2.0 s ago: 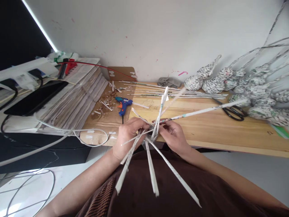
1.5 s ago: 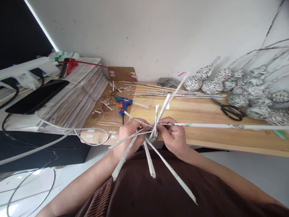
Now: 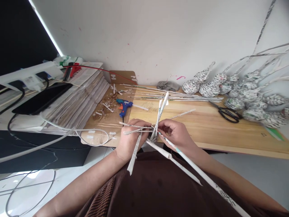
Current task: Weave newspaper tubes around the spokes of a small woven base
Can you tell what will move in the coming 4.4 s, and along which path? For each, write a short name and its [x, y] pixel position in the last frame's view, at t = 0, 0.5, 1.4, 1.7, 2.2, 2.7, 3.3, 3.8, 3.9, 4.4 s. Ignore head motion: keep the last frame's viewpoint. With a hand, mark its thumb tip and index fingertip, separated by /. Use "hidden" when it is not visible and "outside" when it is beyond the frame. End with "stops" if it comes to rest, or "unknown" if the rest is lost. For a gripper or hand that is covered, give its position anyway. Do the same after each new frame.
small woven newspaper base with spokes: [152, 133] [154, 134] [153, 134] [154, 135] [154, 135] [154, 137] [152, 131] [150, 125] [149, 123] [147, 125]
left hand: [149, 127]/[151, 127] [149, 127]/[151, 128] [149, 130]/[151, 129] [150, 128]/[152, 127] [149, 128]/[153, 127] [149, 129]/[153, 128] [146, 125]/[152, 123] [148, 120]/[148, 121] [147, 118]/[147, 121] [144, 120]/[148, 120]
right hand: [156, 130]/[154, 130] [155, 129]/[154, 129] [156, 126]/[157, 123] [155, 128]/[156, 128] [157, 129]/[158, 129] [161, 133]/[157, 130] [157, 125]/[154, 126] [154, 118]/[150, 119] [153, 117]/[149, 118] [151, 123]/[147, 117]

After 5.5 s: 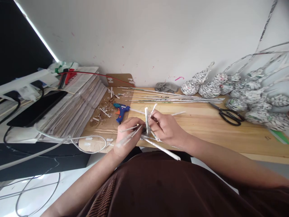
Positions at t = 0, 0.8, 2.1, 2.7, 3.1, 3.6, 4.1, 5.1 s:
right hand: [149, 122]/[150, 122] [147, 122]/[146, 124] [147, 121]/[145, 120] [145, 125]/[144, 123] [144, 118]/[149, 122] [152, 125]/[148, 123] [150, 124]/[149, 125] [157, 126]/[152, 126]

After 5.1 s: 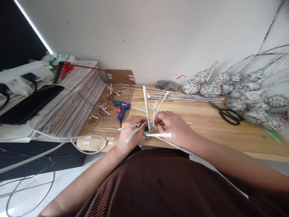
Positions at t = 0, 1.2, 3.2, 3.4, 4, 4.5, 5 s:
small woven newspaper base with spokes: [149, 130] [149, 133] [144, 124] [145, 127] [150, 130] [151, 130] [153, 131]
left hand: [145, 122]/[149, 122] [144, 126]/[151, 125] [139, 113]/[141, 115] [139, 115]/[140, 116] [146, 124]/[147, 128] [147, 126]/[150, 128] [148, 127]/[151, 129]
right hand: [160, 124]/[155, 124] [153, 126]/[150, 128] unknown

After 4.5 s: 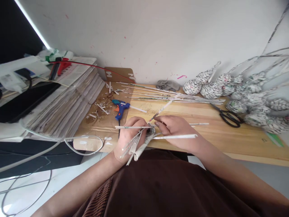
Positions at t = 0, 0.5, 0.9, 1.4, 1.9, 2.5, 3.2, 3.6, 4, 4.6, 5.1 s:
left hand: [146, 127]/[149, 129] [147, 128]/[150, 130] [147, 128]/[150, 130] [147, 126]/[149, 124] [144, 126]/[148, 126] [145, 126]/[150, 127] [147, 127]/[151, 129] [147, 128]/[153, 123] [148, 125]/[149, 128] [153, 134]/[157, 128] [150, 126]/[152, 127]
right hand: [156, 122]/[156, 127] [151, 122]/[152, 121] [156, 122]/[159, 125] [154, 128]/[154, 131] [156, 126]/[150, 122] [155, 116]/[155, 114] [160, 134]/[157, 133] [162, 135]/[155, 135] [162, 136]/[155, 134] [156, 135]/[154, 128] [155, 128]/[154, 127]

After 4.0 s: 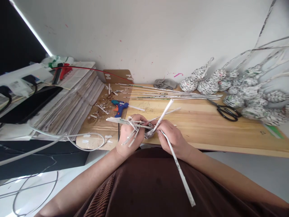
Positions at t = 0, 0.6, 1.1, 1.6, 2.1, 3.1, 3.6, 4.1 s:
left hand: [145, 122]/[146, 124] [150, 130]/[153, 124] [147, 122]/[149, 123] [147, 129]/[148, 126] [144, 128]/[148, 127] [147, 127]/[147, 128] [149, 127]/[147, 124] [148, 127]/[145, 126]
right hand: [159, 131]/[151, 130] [152, 131]/[151, 124] [152, 125]/[151, 124] [152, 124]/[152, 125] [152, 127]/[151, 126] [152, 129]/[149, 127] [153, 128]/[148, 126] [152, 130]/[149, 127]

